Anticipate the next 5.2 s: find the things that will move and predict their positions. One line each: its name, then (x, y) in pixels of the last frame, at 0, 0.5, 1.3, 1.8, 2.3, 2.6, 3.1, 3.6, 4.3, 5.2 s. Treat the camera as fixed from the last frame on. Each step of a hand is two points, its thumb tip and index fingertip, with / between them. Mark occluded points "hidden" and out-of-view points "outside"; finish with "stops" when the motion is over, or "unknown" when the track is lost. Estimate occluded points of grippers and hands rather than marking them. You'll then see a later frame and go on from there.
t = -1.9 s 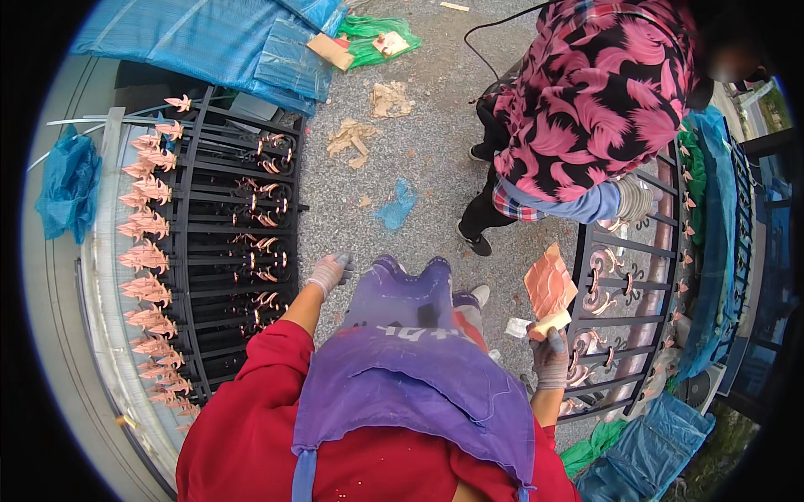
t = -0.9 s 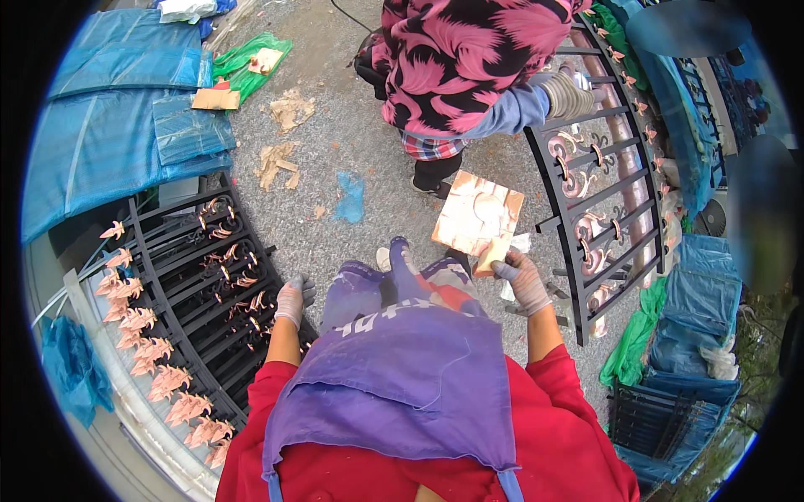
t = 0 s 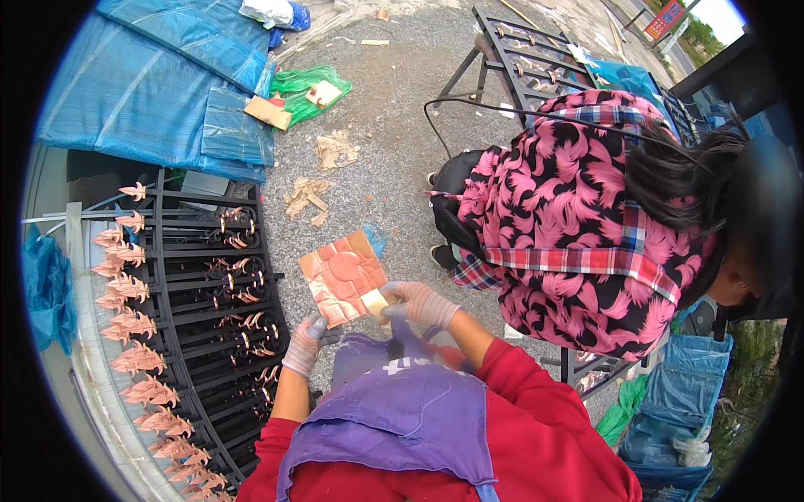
copper-painted cardboard square: (343, 276) (365, 272) (372, 163) (407, 146) (449, 137) (455, 145) (472, 179) stops
yellow sponge block: (376, 304) (395, 305) (429, 218) (455, 178) (459, 144) (460, 150) (474, 181) (475, 189) (472, 174) (472, 172)
left hand: (324, 320)/(329, 318) (333, 312)/(338, 313) (336, 190)/(340, 196) (369, 161)/(368, 168) (408, 139)/(407, 147) (410, 121)/(409, 130) (420, 214)/(421, 218) (440, 230)/(443, 233) (445, 226)/(447, 228) (434, 208)/(436, 210)
right hand: (387, 314)/(380, 301) (396, 318)/(392, 305) (422, 243)/(427, 239) (443, 199)/(446, 202) (448, 164)/(451, 171) (449, 170)/(452, 176) (472, 195)/(474, 198) (475, 199)/(477, 202) (471, 184)/(476, 186) (436, 237)/(440, 240)

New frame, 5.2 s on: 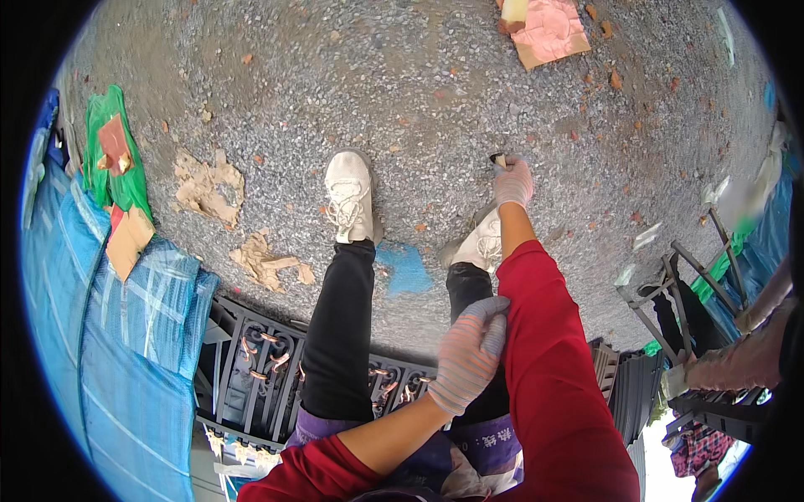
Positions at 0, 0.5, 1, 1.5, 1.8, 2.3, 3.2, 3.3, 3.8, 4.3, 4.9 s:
small black-tipped sponge piece: (499, 159) (554, 319) (561, 421) (621, 489) (606, 490) (625, 491) (614, 493) (612, 494) (613, 494) (621, 492) (635, 495)
left hand: (498, 319)/(502, 304) (378, 302)/(374, 295) (515, 384)/(509, 358) (615, 452)/(619, 436) (629, 442)/(633, 427) (635, 452)/(634, 433) (602, 468)/(607, 445) (600, 466)/(602, 444) (581, 465)/(582, 438) (577, 469)/(574, 451) (602, 450)/(603, 428)
right hand: (497, 167)/(507, 162) (532, 302)/(542, 296) (548, 404)/(550, 401) (607, 472)/(611, 468) (592, 475)/(594, 474) (610, 472)/(614, 469) (603, 469)/(606, 464) (602, 469)/(606, 465) (606, 466)/(607, 464) (613, 462)/(615, 463) (634, 464)/(633, 462)

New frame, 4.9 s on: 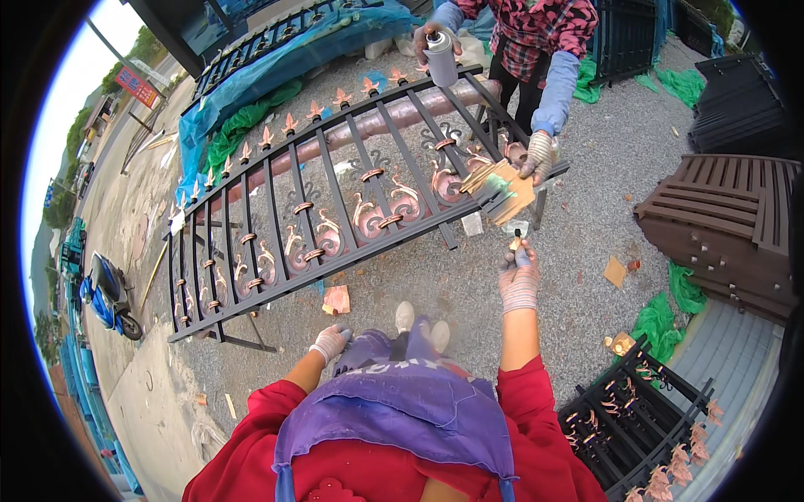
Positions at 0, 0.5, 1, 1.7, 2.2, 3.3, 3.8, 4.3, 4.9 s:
small black-tipped sponge piece: (516, 240) (524, 257) (533, 297) (563, 316) (582, 320) (637, 299) (629, 279) (597, 245) (518, 203)
black-stained cardboard piece: (500, 192) (500, 192) (500, 192) (500, 192) (500, 192) (500, 192) (605, 272) (585, 244) (509, 204)
left hand: (346, 339)/(350, 337) (403, 229)/(403, 222) (495, 153)/(482, 123) (512, 215)/(515, 180) (431, 259)/(430, 229) (606, 251)/(599, 235) (586, 255)/(597, 246) (559, 241)/(565, 217) (487, 214)/(489, 196)
right hand: (519, 245)/(526, 243) (533, 263)/(534, 261) (536, 303)/(543, 305) (561, 324)/(568, 327) (579, 328)/(586, 330) (632, 309)/(638, 310) (628, 289)/(633, 284) (600, 257)/(603, 247) (529, 214)/(525, 204)

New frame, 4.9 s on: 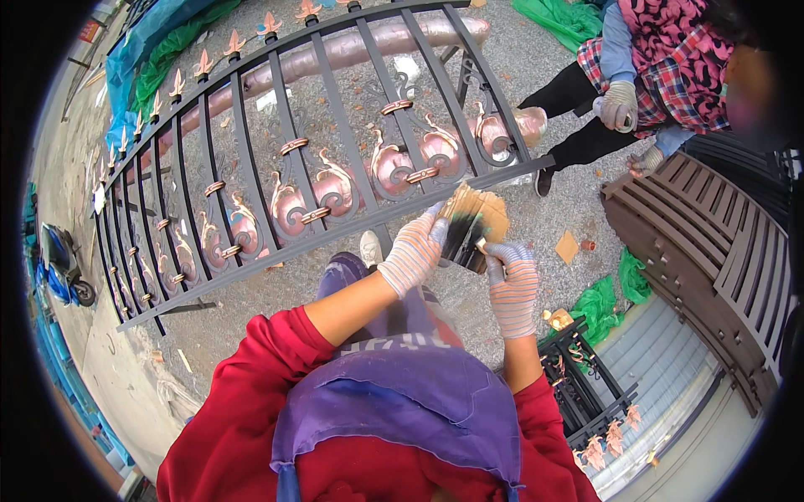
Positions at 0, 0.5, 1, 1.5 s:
small black-tipped sponge piece: (482, 243) (448, 205) (519, 151) (467, 136)
black-stained cardboard piece: (470, 226) (425, 184) (427, 174) (388, 195)
left hand: (439, 232)/(445, 207) (398, 222)/(401, 200) (392, 228)/(387, 214) (366, 240)/(370, 234)
right hand: (493, 260)/(491, 249) (463, 216)/(461, 208) (525, 159)/(525, 147) (474, 142)/(472, 134)

